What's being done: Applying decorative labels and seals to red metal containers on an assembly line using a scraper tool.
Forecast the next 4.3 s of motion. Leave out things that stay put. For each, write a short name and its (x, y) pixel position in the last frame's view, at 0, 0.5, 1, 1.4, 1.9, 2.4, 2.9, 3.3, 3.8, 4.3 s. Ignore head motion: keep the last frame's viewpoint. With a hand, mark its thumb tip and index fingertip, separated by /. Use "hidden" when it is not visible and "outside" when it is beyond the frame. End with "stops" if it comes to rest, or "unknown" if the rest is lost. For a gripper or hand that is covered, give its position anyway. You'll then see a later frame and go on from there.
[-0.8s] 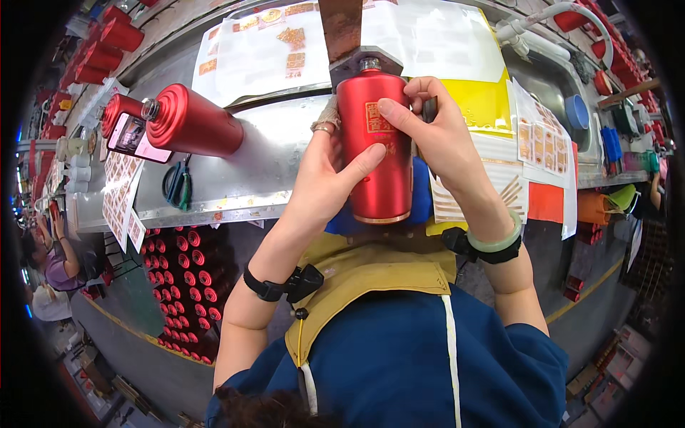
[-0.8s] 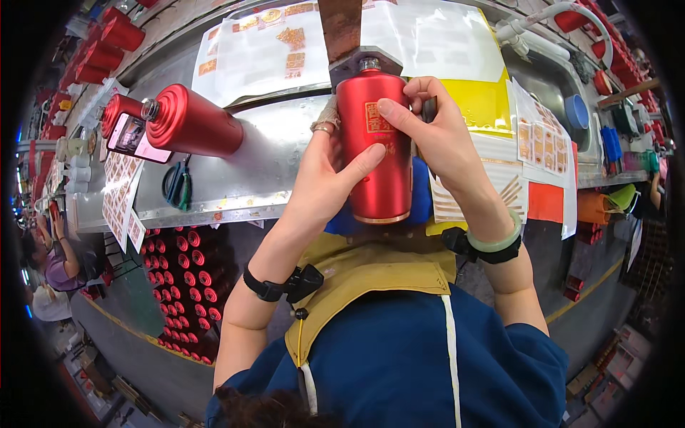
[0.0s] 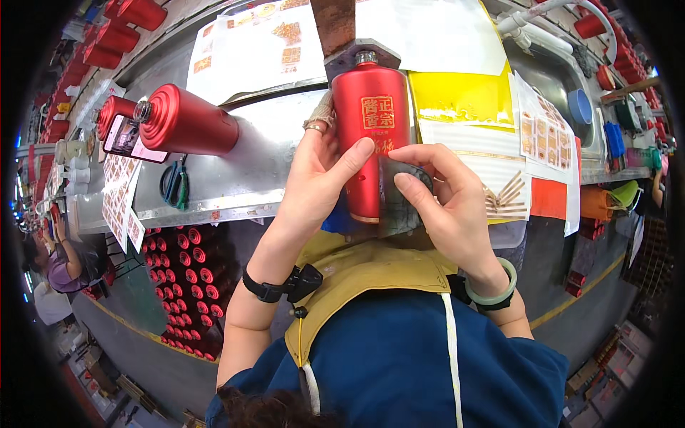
dark flat scraper: (402, 193) (401, 193) (402, 193) (452, 133) (425, 101) (426, 102) (426, 102) (426, 102) (428, 118) (389, 127)
left hand: (374, 143)/(346, 96) (373, 142)/(347, 95) (374, 142)/(348, 96) (320, 116)/(315, 92) (371, 133)/(344, 92) unknown
right hand: (400, 180)/(397, 157) (397, 180)/(394, 158) (396, 179)/(394, 157) (455, 115)/(441, 99) (388, 88)/(399, 99) (386, 91)/(400, 102) (379, 100)/(402, 101) (381, 100)/(401, 101) (408, 93)/(407, 82) (422, 125)/(411, 124)

